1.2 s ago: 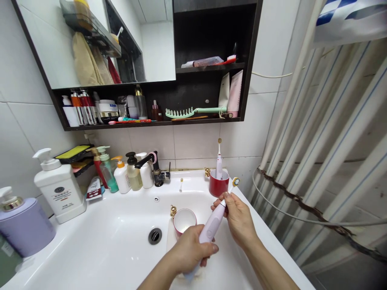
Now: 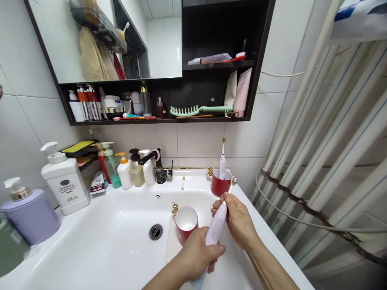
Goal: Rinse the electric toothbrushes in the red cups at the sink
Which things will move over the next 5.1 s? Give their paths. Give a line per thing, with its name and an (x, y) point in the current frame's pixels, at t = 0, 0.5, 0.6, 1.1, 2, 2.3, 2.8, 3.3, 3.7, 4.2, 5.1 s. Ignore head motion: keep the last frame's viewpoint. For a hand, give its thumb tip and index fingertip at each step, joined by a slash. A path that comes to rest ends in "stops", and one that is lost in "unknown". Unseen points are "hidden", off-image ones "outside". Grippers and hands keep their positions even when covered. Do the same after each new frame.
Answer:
pink and blue electric toothbrush: (212, 238) (210, 233) (210, 233) (202, 224) (182, 234) (182, 235) (181, 236) stops
white brush head with yellow bristles: (232, 185) (236, 185) (232, 183) (197, 170) (161, 184) stops
left hand: (222, 250)/(219, 248) (218, 243)/(214, 241) (219, 246)/(216, 243) (212, 232)/(211, 217) (172, 192)/(174, 197) (172, 192)/(175, 196) stops
right hand: (224, 193)/(222, 201) (226, 193)/(221, 199) (224, 194)/(220, 199) (200, 213)/(194, 204) (181, 233)/(177, 221) (181, 232)/(177, 221) (179, 237)/(178, 238) (181, 233)/(178, 239) (183, 231)/(182, 242) (182, 233)/(180, 242) (182, 232)/(177, 238)

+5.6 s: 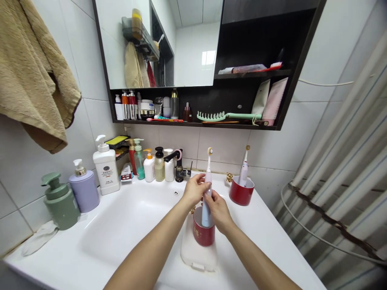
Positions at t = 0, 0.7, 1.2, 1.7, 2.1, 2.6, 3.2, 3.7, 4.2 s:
pink and blue electric toothbrush: (207, 197) (202, 204) (212, 179) (216, 167) stops
pink electric toothbrush with cartoon print: (244, 173) (244, 173) (244, 173) (244, 173) (244, 173) (244, 173) (244, 173) (219, 201) (194, 203)
red cup with gold ornament: (204, 229) (203, 227) (214, 196) (216, 181) stops
red cup with gold ornament: (241, 191) (241, 191) (241, 191) (241, 191) (241, 191) (241, 191) (240, 190) (217, 226) (204, 227)
white brush head with yellow bristles: (209, 157) (203, 177) (213, 155) (218, 146) stops
white brush head with yellow bristles: (247, 152) (247, 152) (247, 152) (247, 152) (247, 152) (247, 152) (247, 152) (221, 172) (179, 165)
left hand: (209, 184)/(207, 177) (204, 202)/(206, 196) (215, 175)/(214, 170) (216, 167)/(214, 161) (212, 169)/(206, 158) (220, 156)/(229, 164) (213, 187)/(218, 204) (226, 196)/(218, 185) (189, 181)/(187, 176)
right hand: (205, 193)/(201, 192) (204, 216)/(206, 205) (217, 195)/(215, 196) (217, 177)/(217, 178) (226, 176)/(231, 163) (251, 163)/(234, 166) (240, 186)/(242, 186) (219, 227)/(219, 227) (205, 232)/(205, 232)

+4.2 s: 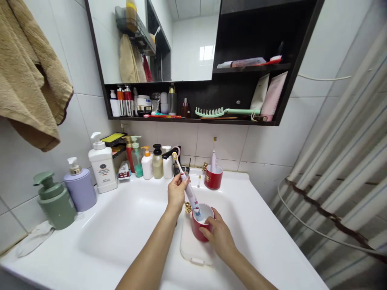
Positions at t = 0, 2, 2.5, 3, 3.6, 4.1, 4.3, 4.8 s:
pink electric toothbrush with cartoon print: (193, 200) (201, 214) (200, 215) (201, 217) (195, 223) stops
white brush head with yellow bristles: (199, 180) (199, 180) (201, 178) (193, 176) (177, 179) (180, 179) (181, 178) (183, 177)
white brush head with yellow bristles: (177, 162) hidden hidden hidden (192, 178) stops
right hand: (204, 228)/(204, 228) (206, 222)/(201, 218) (206, 221)/(200, 217) (207, 223)/(202, 219) (197, 230)/(195, 224) (198, 228)/(194, 230) (198, 229)/(194, 230) (199, 227)/(195, 226)

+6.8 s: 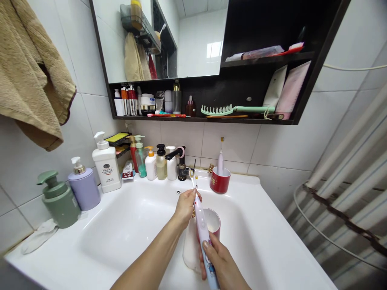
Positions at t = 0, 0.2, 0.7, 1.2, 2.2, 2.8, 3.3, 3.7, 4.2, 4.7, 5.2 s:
pink and blue electric toothbrush: (221, 164) (221, 164) (221, 164) (221, 164) (221, 164) (222, 177) (212, 212) (220, 204) (230, 202) (211, 238) (205, 233)
pink electric toothbrush with cartoon print: (204, 234) (203, 234) (213, 198) (209, 210) (254, 171) (251, 172) stops
red cup with gold ornament: (220, 180) (220, 180) (220, 180) (220, 180) (220, 180) (224, 197) (219, 213) (214, 234) stops
red cup with gold ornament: (209, 226) (209, 226) (209, 226) (210, 236) (253, 194) (249, 191) stops
white brush head with yellow bristles: (222, 143) (222, 143) (222, 143) (222, 143) (222, 143) (223, 151) (211, 178) (225, 163) (254, 171) (186, 185) (182, 184)
white brush head with yellow bristles: (192, 178) (192, 178) (222, 161) (210, 182) (255, 149) (249, 148) stops
left hand: (197, 188)/(199, 197) (196, 187)/(200, 197) (202, 217)/(205, 212) (206, 240)/(211, 241) (253, 193)/(257, 190) (221, 197)/(223, 193) unknown
right hand: (203, 239)/(198, 236) (203, 238)/(198, 241) (210, 198)/(210, 191) (209, 211)/(207, 210) (252, 174)/(252, 172) (234, 189)/(235, 181) (211, 208)/(210, 208) (217, 202)/(217, 198) (227, 204)/(226, 194) unknown

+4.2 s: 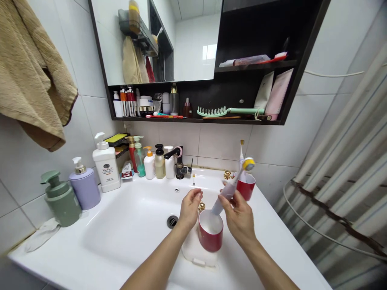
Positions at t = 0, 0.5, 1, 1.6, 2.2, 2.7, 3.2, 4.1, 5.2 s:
pink and blue electric toothbrush: (225, 196) (207, 230) (202, 226) (201, 227) (201, 228) (202, 228) (210, 218) (207, 216) (200, 228)
white brush head with yellow bristles: (245, 167) (184, 182) (180, 181) (179, 182) (179, 184) (179, 185) (202, 178) stops
white brush head with yellow bristles: (194, 179) (194, 179) (194, 179) (194, 179) (194, 179) (194, 179) (194, 179) (197, 180) (180, 182)
left hand: (201, 194)/(202, 192) (192, 189)/(195, 192) (188, 188)/(190, 191) (186, 188)/(188, 191) (185, 190)/(188, 191) (183, 189)/(185, 189) (201, 182)/(201, 185) (194, 185)/(193, 183) (185, 188)/(186, 189)

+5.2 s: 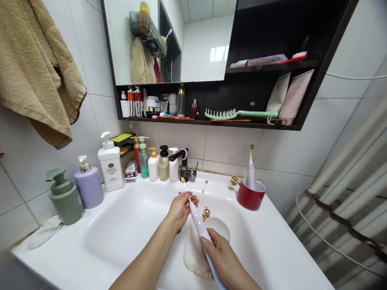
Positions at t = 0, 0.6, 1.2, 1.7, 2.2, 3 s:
pink and blue electric toothbrush: (204, 237) (205, 238) (207, 237) (207, 239) (214, 227) (221, 214)
red cup with gold ornament: (216, 233) (216, 233) (216, 233) (216, 233) (216, 233) (221, 240)
white brush head with yellow bristles: (184, 185) (185, 186) (188, 185) (190, 184) (205, 182) (223, 178)
left hand: (190, 192)/(191, 194) (191, 194)/(192, 195) (195, 196)/(196, 198) (197, 194)/(198, 198) (203, 199)/(206, 200) (218, 238)/(222, 240)

